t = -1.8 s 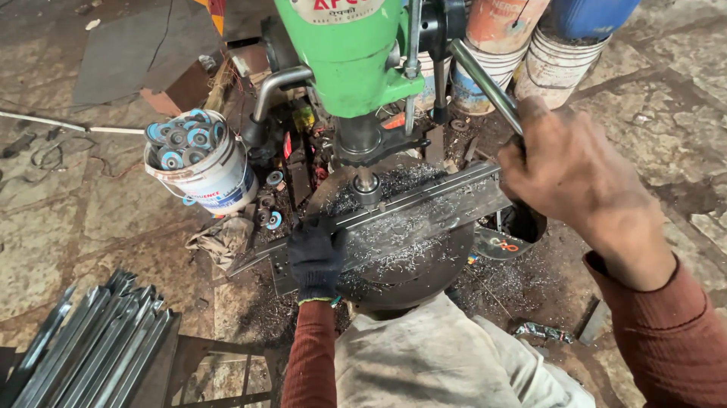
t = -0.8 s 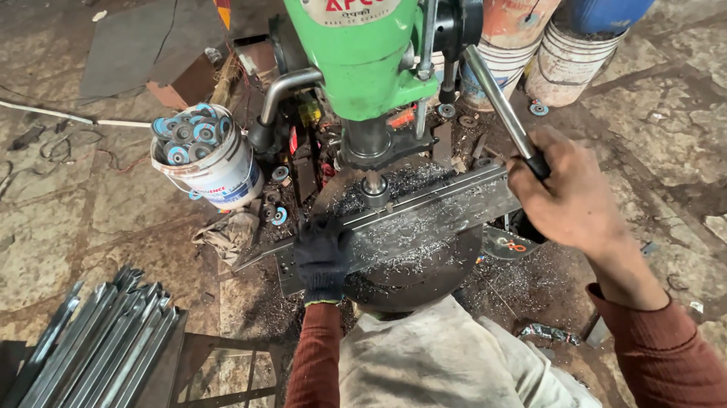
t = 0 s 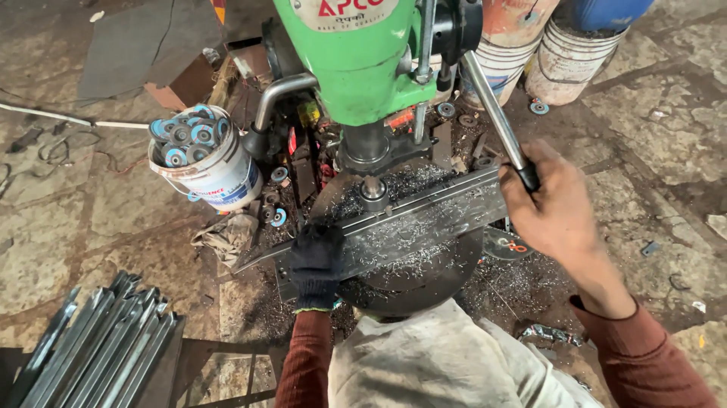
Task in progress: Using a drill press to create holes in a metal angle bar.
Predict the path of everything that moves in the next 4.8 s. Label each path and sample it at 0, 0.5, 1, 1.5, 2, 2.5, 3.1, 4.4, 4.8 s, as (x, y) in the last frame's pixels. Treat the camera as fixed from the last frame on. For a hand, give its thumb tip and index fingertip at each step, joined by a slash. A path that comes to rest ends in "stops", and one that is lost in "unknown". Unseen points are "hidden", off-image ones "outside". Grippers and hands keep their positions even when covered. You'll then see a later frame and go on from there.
drill press feed lever with black grip: (500, 119) (469, 112) (468, 109) (467, 105) (461, 103) (507, 109) (512, 95) (530, 98) (527, 99)
thin steel angle bar: (386, 214) (390, 215) (390, 212) (391, 213) (392, 217) (377, 221) (376, 238) (168, 372) (254, 296)
left hand: (342, 239)/(335, 234) (340, 239)/(335, 235) (340, 238)/(337, 235) (342, 237)/(337, 239) (341, 237)/(334, 238) (345, 242)/(334, 228) (333, 268)/(322, 260) (272, 305)/(269, 280) (356, 258)/(351, 243)
right hand: (509, 180)/(514, 176) (459, 138)/(462, 147) (457, 129)/(461, 134) (457, 125)/(457, 124) (452, 120)/(455, 114) (522, 146)/(530, 128) (529, 125)/(532, 110) (550, 131)/(555, 111) (548, 135)/(550, 114)

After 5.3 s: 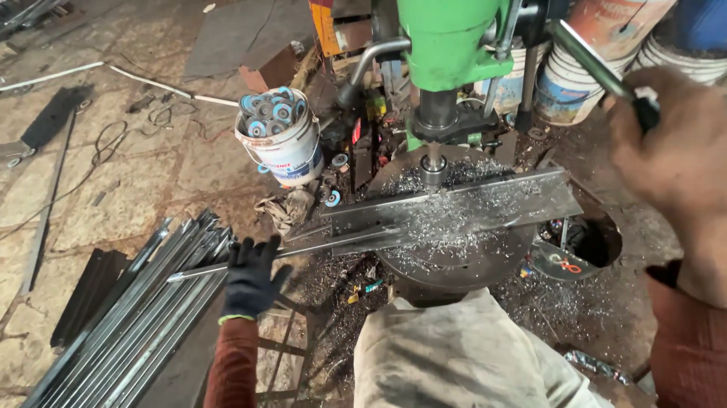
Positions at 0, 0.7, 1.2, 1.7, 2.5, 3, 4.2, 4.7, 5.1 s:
drill press feed lever with black grip: (602, 75) (579, 73) (586, 63) (584, 57) (568, 81) (557, 91) (572, 99) (565, 103) (561, 108)
thin steel angle bar: (289, 254) (310, 231) stops
left hand: (285, 260)/(276, 235) (321, 232)/(307, 230) (322, 228)/(312, 223) (321, 228)/(313, 221) (321, 228)/(313, 220) (324, 229)/(310, 222) (329, 232)/(309, 227) stops
right hand: (618, 102)/(626, 86) (603, 107)/(610, 97) (611, 109)/(643, 127) (595, 113)/(654, 145) (617, 124)/(612, 121) (570, 145)/(589, 114) (576, 151)/(602, 99) (571, 158)/(591, 131) (565, 163)/(581, 148)

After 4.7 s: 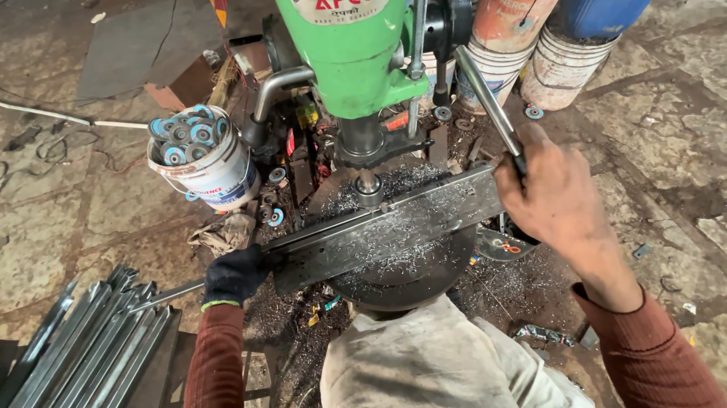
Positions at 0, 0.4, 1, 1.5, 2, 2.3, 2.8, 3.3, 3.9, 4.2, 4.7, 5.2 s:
drill press feed lever with black grip: (492, 109) (489, 113) (481, 115) (464, 116) (457, 109) (457, 108) (456, 108) (458, 107) (454, 100) (450, 90) (483, 114) (512, 73)
thin steel angle bar: (259, 258) (259, 258) (259, 254) (259, 256) (263, 254) (262, 254) (262, 256) (264, 255) (263, 256) (264, 255) (254, 261) (224, 305)
left hand: (281, 259)/(258, 258) (281, 261)/(261, 258) (281, 260)/(261, 258) (282, 258)/(259, 257) (281, 257)/(264, 254) (283, 255)/(262, 254) (276, 255)/(261, 255) (281, 253)/(261, 254) (281, 252)/(262, 252) (280, 253)/(262, 252) (275, 256)/(260, 252) (242, 305)/(229, 304)
right hand: (505, 162)/(519, 134) (501, 167)/(513, 151) (488, 166)/(501, 158) (462, 153)/(469, 159) (450, 136)/(460, 143) (450, 136)/(457, 141) (449, 134)/(457, 140) (449, 132)/(456, 134) (446, 116)/(449, 115) (442, 104)/(443, 102) (493, 152)/(506, 143) (539, 93)/(551, 89)

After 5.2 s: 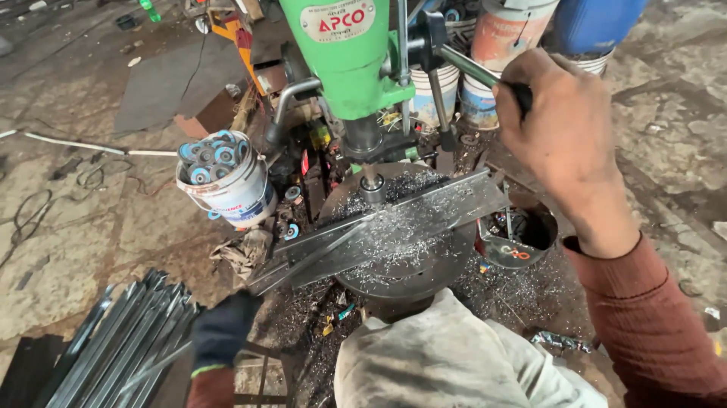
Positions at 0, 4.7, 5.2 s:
drill press feed lever with black grip: (483, 76) (560, 60) (557, 79)
left hand: (260, 304)/(249, 304) outside unknown
right hand: (507, 92)/(516, 88) (565, 129)/(585, 90) (573, 98)/(594, 85)

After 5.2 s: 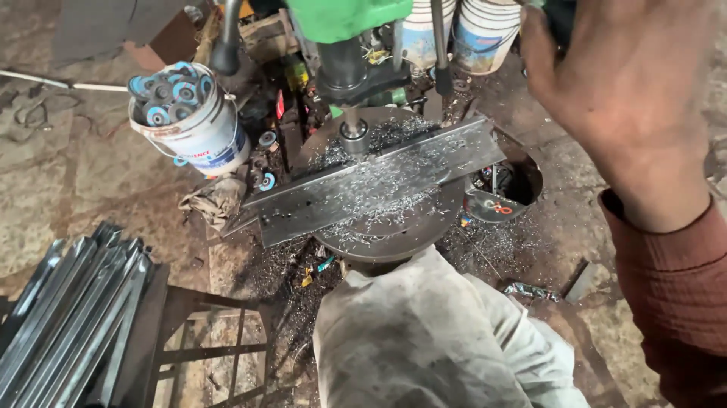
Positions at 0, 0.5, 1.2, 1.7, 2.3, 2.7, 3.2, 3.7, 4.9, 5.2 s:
drill press feed lever with black grip: (551, 11) (527, 1) outside outside outside outside (496, 16) (486, 36) (487, 44) (488, 48)
thin steel angle bar: hidden hidden (231, 253) (218, 263) (241, 248) (250, 229) stops
right hand: (568, 37)/(594, 20) (562, 34)/(580, 27) (529, 24)/(568, 32) (539, 24)/(573, 30) (538, 24)/(570, 27) (532, 36)/(556, 15) (530, 69)/(561, 77) (532, 90)/(513, 83) (500, 104)/(515, 48) (501, 109)/(512, 82)

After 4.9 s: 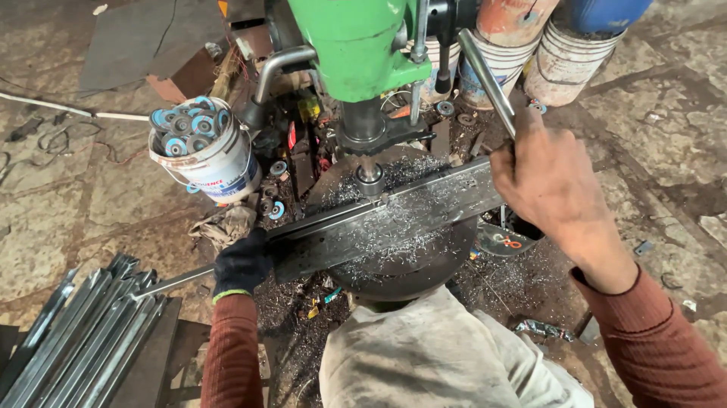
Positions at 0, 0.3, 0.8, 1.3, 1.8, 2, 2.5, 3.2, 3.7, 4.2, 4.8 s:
drill press feed lever with black grip: (492, 91) (493, 93) (491, 97) (489, 100) (483, 103) (471, 103) (458, 95) (452, 92) (450, 90) (499, 75) (515, 63)
thin steel angle bar: (259, 249) (260, 250) (260, 251) (259, 251) (260, 249) (261, 252) (265, 250) (262, 249) (262, 251) (254, 254) (281, 250)
left hand: (271, 259)/(262, 236) (272, 260)/(263, 238) (272, 257)/(264, 237) (279, 253)/(266, 238) (275, 255)/(265, 238) (276, 257)/(266, 239) (292, 249)/(267, 245) (286, 250)/(265, 239) (287, 253)/(266, 245) (274, 252)/(258, 243) (277, 258)/(256, 249)
right hand: (505, 147)/(520, 95) (506, 151)/(517, 126) (505, 154)/(513, 150) (501, 158)/(506, 151) (492, 158)/(497, 155) (472, 150)/(478, 150) (450, 120)/(451, 117) (444, 110)/(448, 110) (440, 103)/(442, 99) (514, 111)/(522, 105) (538, 87)/(544, 80)

